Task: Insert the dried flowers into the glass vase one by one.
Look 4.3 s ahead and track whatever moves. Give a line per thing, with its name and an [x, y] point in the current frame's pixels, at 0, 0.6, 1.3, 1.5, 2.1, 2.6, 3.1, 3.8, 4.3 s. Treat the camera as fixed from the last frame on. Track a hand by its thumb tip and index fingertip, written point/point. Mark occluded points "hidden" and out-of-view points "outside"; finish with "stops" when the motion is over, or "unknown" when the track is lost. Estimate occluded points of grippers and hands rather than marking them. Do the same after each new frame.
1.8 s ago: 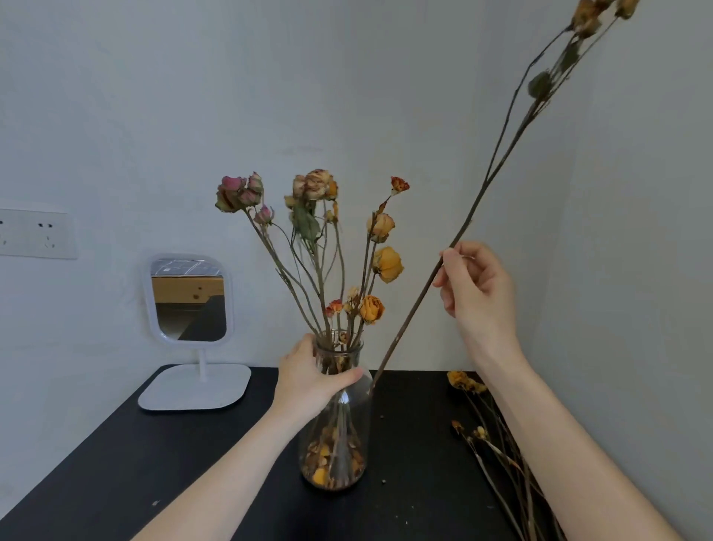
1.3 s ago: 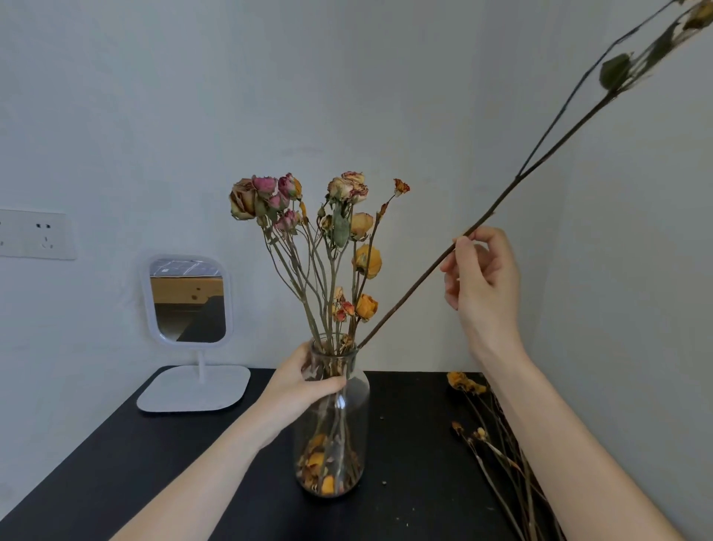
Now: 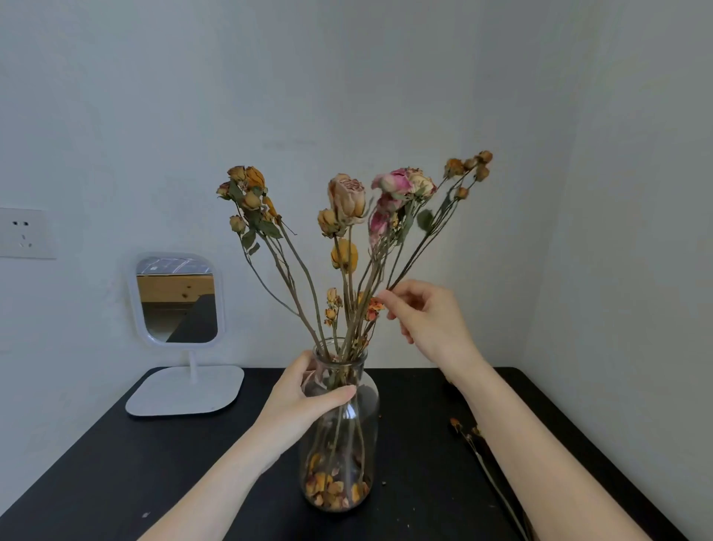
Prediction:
branched dried rose spray with small brown buds: [399, 279] [386, 288] [384, 282] stops
dark red dried rosebud on a green stem: [490, 477] [490, 477] [490, 477] [490, 477] [490, 477] [511, 507] [487, 444] [361, 466] [232, 279]
small orange dried flower on a thin dark stem: hidden hidden hidden hidden hidden [530, 499] [517, 434] [497, 366] [463, 358]
left hand: [356, 386]/[339, 354] [363, 383]/[347, 346] [323, 407]/[297, 381] [368, 483]/[370, 479] [500, 465]/[485, 476] [490, 459]/[480, 466] [469, 382]/[466, 388] [355, 424]/[372, 435] [233, 267]/[244, 274]
right hand: [380, 290]/[377, 302] [377, 293]/[375, 305] [393, 302]/[389, 300] [440, 341]/[437, 338] [526, 456]/[532, 462] [505, 467]/[512, 471] [513, 427]/[512, 434] [494, 351]/[485, 352] [460, 343]/[451, 346]

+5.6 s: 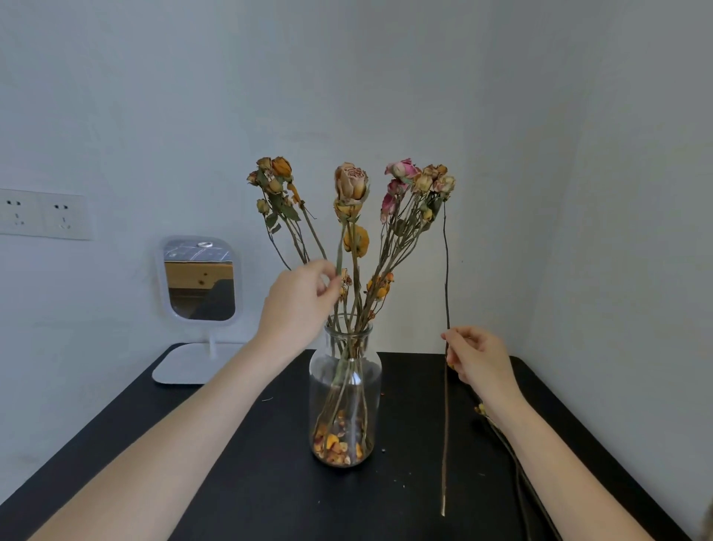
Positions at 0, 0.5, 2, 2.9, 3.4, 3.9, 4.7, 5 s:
dark red dried rosebud on a green stem: [339, 273] [341, 324] [372, 318] stops
small orange dried flower on a thin dark stem: [448, 340] [443, 342] [492, 197] [369, 257] [358, 285] [355, 292] [382, 292] [382, 292]
thick dried stem with leafy tip: [561, 487] [561, 487] [561, 487] [561, 487] [561, 487] [561, 487] [561, 487] [578, 486]
left hand: [339, 272]/[338, 271] [340, 302]/[340, 312] [377, 346]/[349, 323] [377, 347]/[352, 327] [375, 349]/[353, 324] [372, 356]/[353, 329] [493, 440]/[498, 448] [513, 444]/[509, 455]
right hand: [444, 330]/[437, 333] [440, 333]/[435, 335] [481, 204]/[472, 212] [358, 290]/[355, 292] [349, 296]/[349, 294] [343, 305]/[344, 299] [542, 427]/[541, 433] [533, 442]/[542, 461]

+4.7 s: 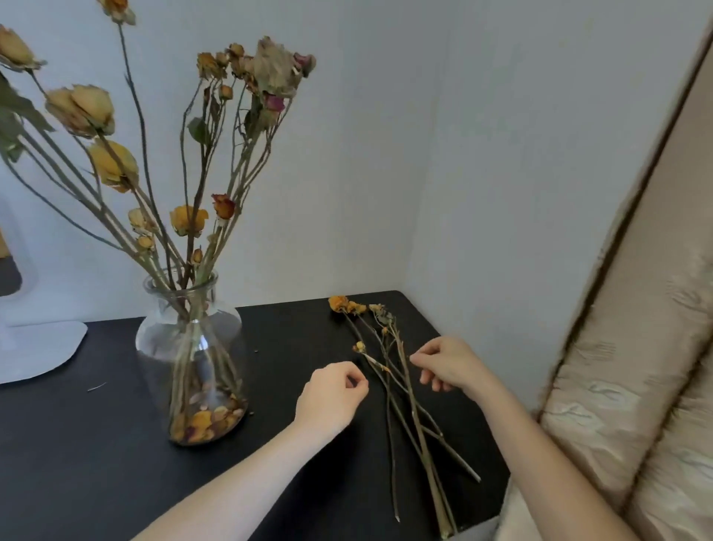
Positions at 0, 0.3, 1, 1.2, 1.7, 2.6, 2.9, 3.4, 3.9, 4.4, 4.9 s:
tiny red dried rosebud on a slender stem: [390, 424] [390, 424] [390, 422] [383, 414] [381, 418] [362, 392] [373, 393] [363, 395] [360, 397] [362, 395] [347, 387]
dried bud on a short forked stem: [417, 407] [417, 407] [417, 407] [417, 407] [417, 407] [417, 407] [417, 407] [417, 407] [417, 407] [413, 364] [414, 342]
thick dried stem with leafy tip: [416, 415] [419, 418] [427, 401] [428, 398] [433, 400] [432, 401] [422, 395] [447, 406] stops
left hand: [365, 378]/[369, 385] [387, 376]/[382, 387] [392, 362]/[378, 375] [387, 363]/[374, 370] [390, 387]/[377, 393] [367, 368]/[345, 370] [376, 358]/[360, 369] [367, 365]/[350, 370] [365, 365]/[354, 375] [369, 363]/[359, 375] [355, 351]/[352, 364]
right hand: [411, 355]/[410, 361] [404, 370]/[412, 385] [406, 358]/[411, 375] [409, 356]/[413, 372] [411, 358]/[416, 374] [410, 356]/[420, 374] [393, 358]/[401, 370] [417, 361]/[425, 371] [376, 357]/[380, 353] [390, 331]/[389, 351] [403, 305]/[397, 324]

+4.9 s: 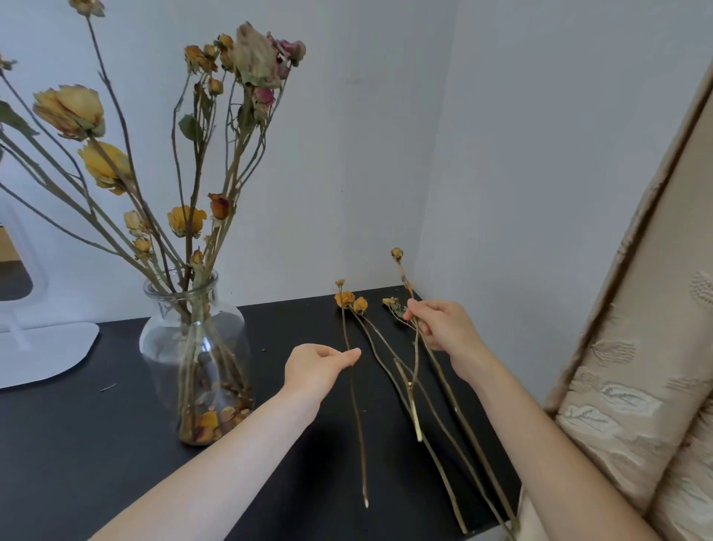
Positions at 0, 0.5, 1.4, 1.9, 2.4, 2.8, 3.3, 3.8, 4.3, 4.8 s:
clear glass vase: [196, 361] [196, 361] [196, 361] [196, 361] [196, 361] [196, 361] [197, 370] [206, 369] stops
tiny red dried rosebud on a slender stem: [352, 385] [210, 392] [30, 135] [167, 251] [181, 270] [175, 283] [194, 271] hidden hidden hidden
dried bud on a short forked stem: [417, 340] [339, 325] [294, 323] [282, 332] [285, 328] [280, 328] [264, 243] [145, 198] [141, 194] [46, 169]
left hand: [360, 348]/[357, 361] [215, 379]/[227, 402] [40, 153]/[69, 174] [177, 241]/[174, 228] [196, 248]/[189, 234] [194, 276]/[181, 248] [206, 317]/[193, 275] [232, 302]/[203, 276] [220, 310]/[200, 273] [235, 302]/[187, 279]
right hand: [409, 300]/[402, 320] [361, 271]/[346, 286] [336, 262]/[321, 279] [323, 269]/[308, 286] [323, 271]/[309, 288] [319, 273]/[306, 290] [340, 227]/[318, 245] [310, 207]/[293, 221] [311, 205]/[290, 221] [282, 196]/[259, 206]

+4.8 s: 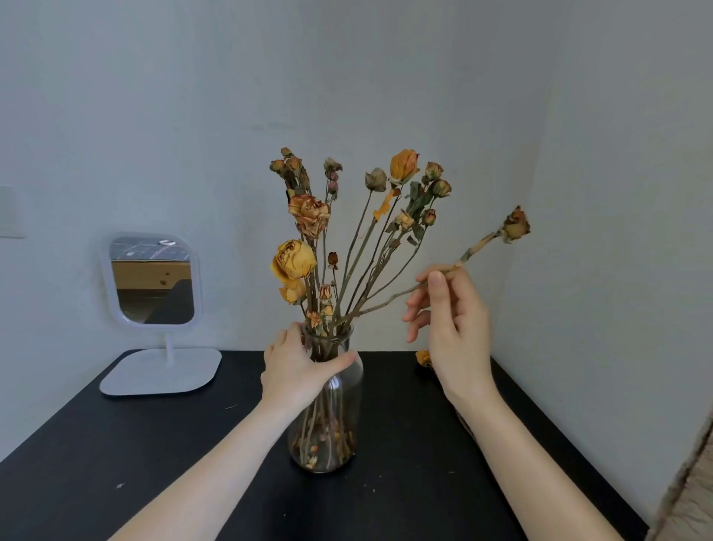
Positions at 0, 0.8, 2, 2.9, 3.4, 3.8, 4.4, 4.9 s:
dried bud on a short forked stem: [423, 286] [359, 289] [336, 314] hidden hidden hidden hidden hidden
large yellow dried rose on a long stem: [495, 459] [495, 459] [495, 459] [495, 459] [495, 459] [495, 459] [512, 439] [500, 424]
small yellow dried rose on a wavy stem: hidden hidden hidden [519, 478] [525, 481] [533, 458] [540, 427] [532, 408]
left hand: [357, 350]/[316, 325] [357, 349]/[317, 331] [348, 354]/[328, 327] [464, 442]/[464, 452] [475, 432]/[471, 442] [450, 418]/[446, 424] [461, 425]/[456, 429] [449, 402]/[442, 416]
right hand: [431, 275]/[411, 281] [359, 278]/[352, 286] [329, 307]/[328, 309] [514, 411]/[513, 417] [488, 439]/[495, 451] [502, 416]/[505, 434] [515, 391]/[510, 406] [518, 374]/[510, 386]

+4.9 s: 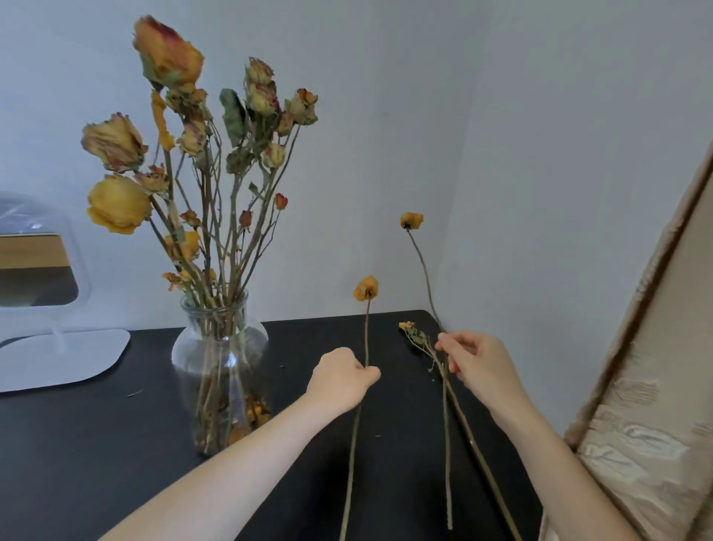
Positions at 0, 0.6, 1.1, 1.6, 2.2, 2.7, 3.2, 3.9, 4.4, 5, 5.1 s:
clear glass vase: [222, 374] [222, 374] [222, 374] [222, 374] [222, 374] [222, 374] [222, 374] [222, 374] [222, 374] [222, 384] [214, 386]
large yellow dried rose on a long stem: [359, 407] [103, 450] hidden hidden hidden [13, 79] [19, 153] [88, 247] [29, 257] stops
small yellow dried rose on a wavy stem: [444, 368] [401, 342] [361, 344] [357, 337] [358, 334] [353, 335] [348, 339] [344, 343] [343, 337] [345, 272] [343, 242]
left hand: [373, 366]/[363, 382] [247, 356]/[263, 362] outside/[18, 130] outside [89, 67]/[108, 91] [181, 148]/[190, 169] [192, 172]/[196, 187] [208, 219]/[214, 228] [206, 320]/[163, 299] [244, 323]/[213, 303] [236, 325]/[216, 304]
right hand: [439, 332]/[431, 345] [403, 312]/[392, 319] [364, 310]/[358, 315] [359, 307]/[352, 314] [361, 307]/[353, 311] [356, 309]/[348, 315] [349, 315]/[342, 322] [348, 315]/[340, 321] [349, 308]/[344, 310] [356, 261]/[343, 267] [352, 250]/[337, 260]

